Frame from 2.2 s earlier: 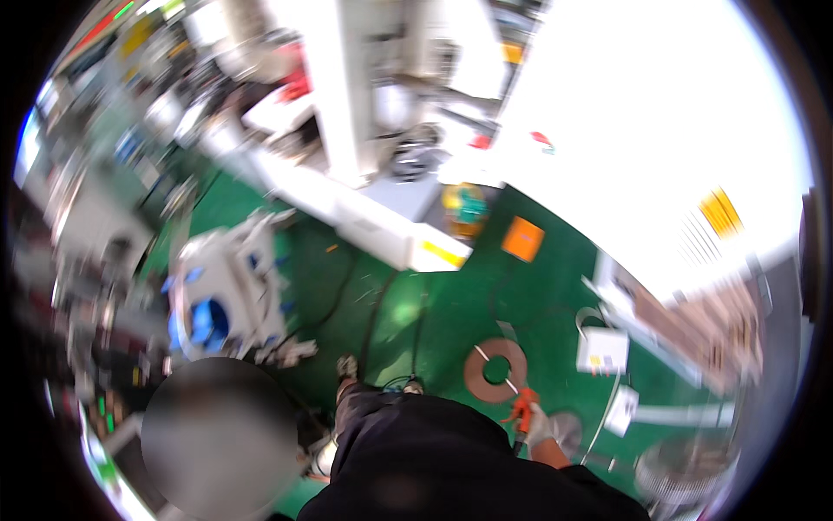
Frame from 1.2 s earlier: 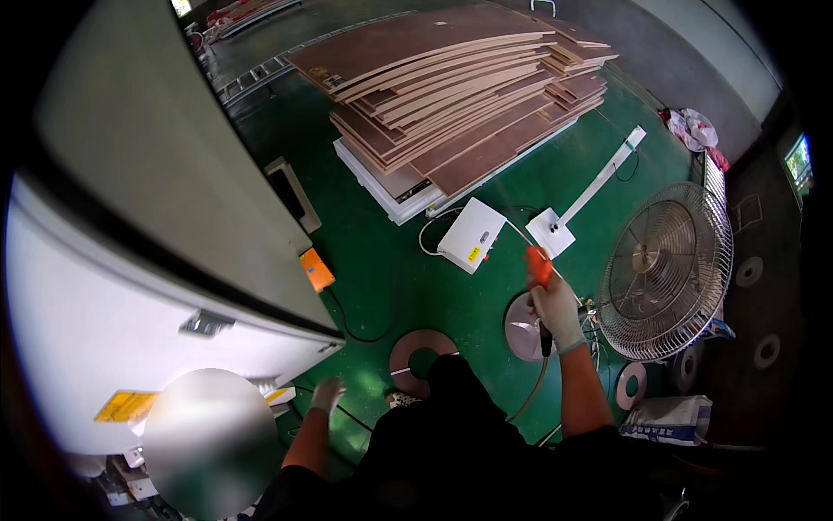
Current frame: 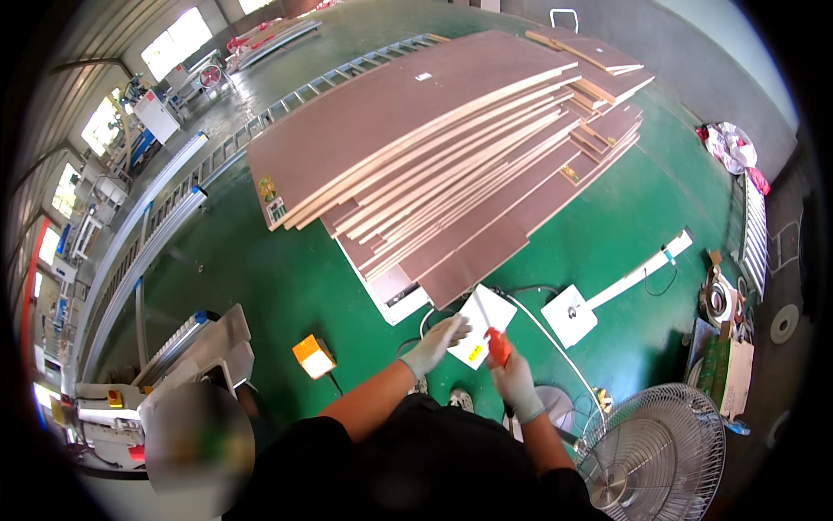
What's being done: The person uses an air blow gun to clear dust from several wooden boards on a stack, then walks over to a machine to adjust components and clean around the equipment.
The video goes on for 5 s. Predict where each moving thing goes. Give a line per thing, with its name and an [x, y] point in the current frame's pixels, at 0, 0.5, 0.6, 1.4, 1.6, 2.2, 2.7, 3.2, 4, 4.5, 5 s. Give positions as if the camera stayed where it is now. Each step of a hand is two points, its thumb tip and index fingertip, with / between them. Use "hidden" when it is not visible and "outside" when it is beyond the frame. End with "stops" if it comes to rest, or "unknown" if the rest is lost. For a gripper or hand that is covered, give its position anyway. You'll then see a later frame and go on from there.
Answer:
orange air blow gun: [498, 346] [466, 299] [471, 289] [641, 194] [616, 234] [465, 334] [422, 317] [412, 298] [397, 306] [482, 277] [427, 337]
left hand: [454, 315]/[466, 320] [435, 231]/[465, 247] [434, 245]/[462, 255] [362, 417]/[359, 413] [370, 400]/[368, 395] [375, 421]/[377, 426] [381, 442]/[381, 446] [372, 414]/[373, 417] [287, 270]/[296, 274] [281, 217]/[286, 221] [285, 220]/[280, 216]
right hand: [491, 356]/[496, 344] [472, 333]/[475, 310] [486, 316]/[488, 294] [638, 203]/[631, 204] [613, 237]/[606, 242] [471, 346]/[480, 349] [431, 325]/[440, 328] [423, 313]/[430, 314] [407, 322]/[415, 322] [482, 293]/[479, 300] [433, 352]/[445, 352]

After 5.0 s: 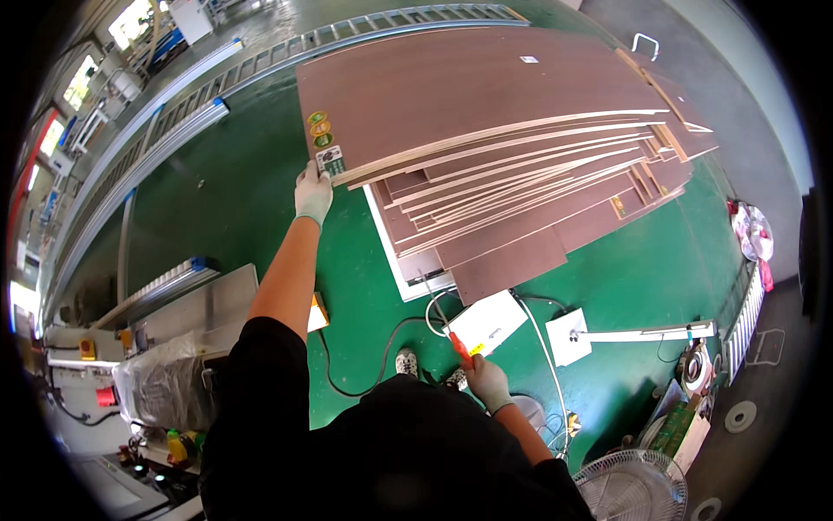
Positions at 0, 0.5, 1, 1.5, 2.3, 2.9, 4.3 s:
orange air blow gun: [459, 346] [462, 325] [444, 325] [425, 324] [505, 317] [474, 355] [574, 322]
left hand: [324, 173]/[317, 165] [325, 183]/[310, 162] [323, 190]/[310, 165] [300, 166]/[303, 177] [314, 169]/[317, 179] [368, 363]/[362, 363] [397, 321]/[402, 318]
right hand: [464, 365]/[474, 366] [467, 343]/[474, 340] [451, 345]/[459, 343] [435, 345]/[443, 339] [505, 332]/[513, 335] [477, 368]/[483, 372] [575, 332]/[568, 339]

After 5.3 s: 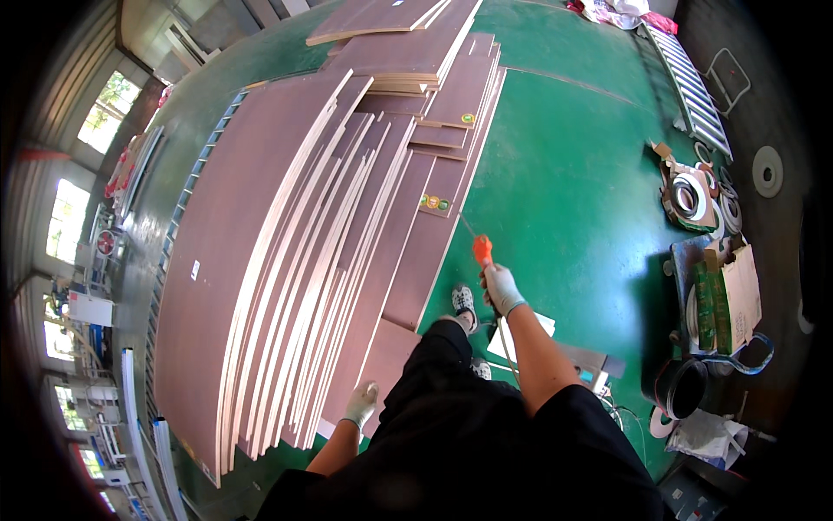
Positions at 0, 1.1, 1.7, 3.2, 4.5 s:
orange air blow gun: [483, 251] [475, 151] [464, 102] [400, 124] [470, 88]
left hand: [375, 387]/[372, 382] [309, 172]/[275, 165] [319, 148]/[289, 134] [242, 249]/[228, 271] [317, 113]/[294, 119]
right hand: [486, 258]/[482, 275] [489, 154]/[488, 173] [477, 105]/[478, 123] [414, 118]/[428, 134] [479, 88]/[481, 106]

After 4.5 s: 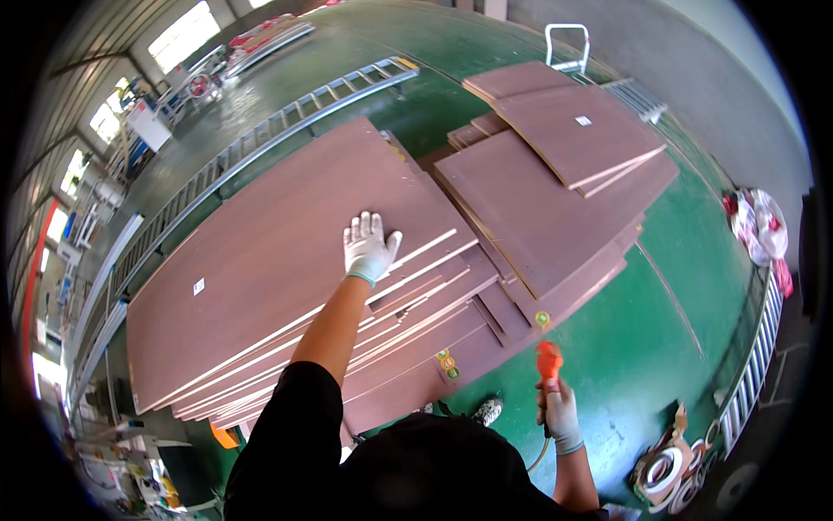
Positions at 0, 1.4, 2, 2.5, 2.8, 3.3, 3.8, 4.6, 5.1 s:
orange air blow gun: [549, 362] [526, 363] [515, 329] [500, 366] [486, 392] [507, 393] [480, 398] [496, 375] [518, 374]
left hand: [397, 234]/[373, 214] [417, 258]/[391, 219] [420, 265]/[395, 221] [420, 264]/[397, 220] [418, 264]/[395, 218] [419, 257]/[395, 218] [421, 253]/[399, 219] [400, 236]/[393, 220] [413, 264]/[394, 219]
right hand: [553, 377]/[538, 388] [528, 370]/[517, 382] [515, 338]/[512, 348] [506, 377]/[501, 388] [494, 403]/[494, 412] [513, 409]/[513, 410] [489, 416]/[493, 414] [507, 389]/[508, 389] [528, 385]/[519, 401]

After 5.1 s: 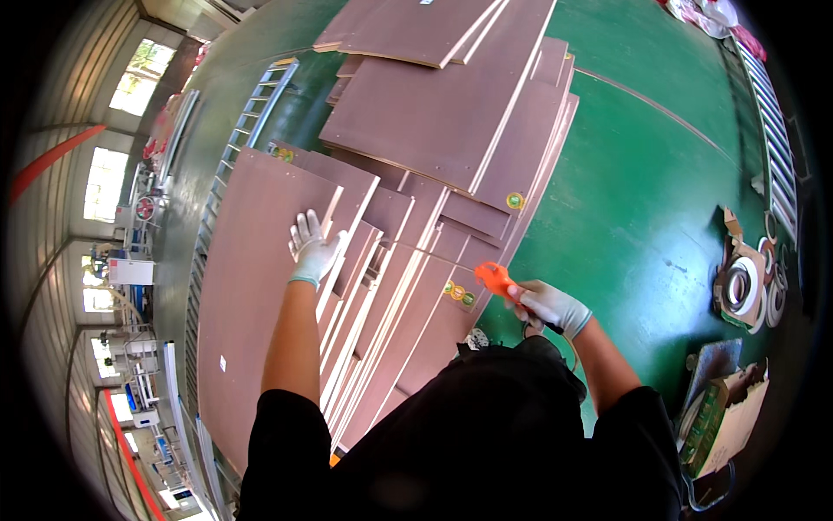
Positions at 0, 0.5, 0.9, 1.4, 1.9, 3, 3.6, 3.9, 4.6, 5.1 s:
orange air blow gun: [496, 280] [576, 324] [621, 269] [624, 187] [635, 142] [661, 62] [606, 6] [620, 14] [640, 22] [642, 23]
left hand: [346, 234]/[309, 209] [341, 235]/[305, 211] [329, 226]/[297, 214] [433, 130]/[411, 108] [474, 55]/[448, 41] [461, 32]/[438, 33] [471, 26]/[447, 26] [470, 30]/[444, 30] [506, 2]/outside [509, 15]/outside
right hand: [512, 287]/[516, 306] [587, 328]/[587, 342] [624, 281]/[618, 296] [635, 198]/[632, 213] [640, 147]/[638, 165] [671, 59]/[678, 82] [615, 6]/[621, 21] [631, 11]/[634, 29] [648, 22]/[649, 38] [652, 21]/[652, 39]

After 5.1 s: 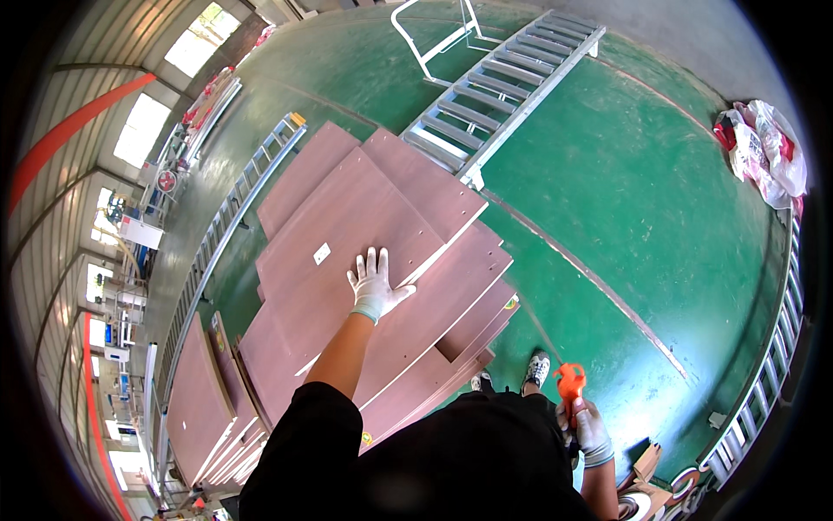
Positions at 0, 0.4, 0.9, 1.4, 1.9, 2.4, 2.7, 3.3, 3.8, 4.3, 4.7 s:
orange air blow gun: [571, 383] [575, 396] [550, 364] [561, 367] [563, 389] [553, 404] [539, 417] [453, 444] [385, 437] [361, 434] [353, 434]
left hand: [413, 290]/[383, 248] [410, 287]/[380, 248] [399, 286]/[360, 248] unknown
right hand: [579, 400]/[560, 412] [584, 401]/[571, 418] [560, 372]/[550, 390] [565, 373]/[556, 385] [571, 394]/[560, 413] [560, 418]/[555, 425] [550, 423]/[548, 433] [455, 453]/[471, 447] [387, 441]/[404, 440] [363, 441]/[375, 431] [352, 442]/[368, 439]

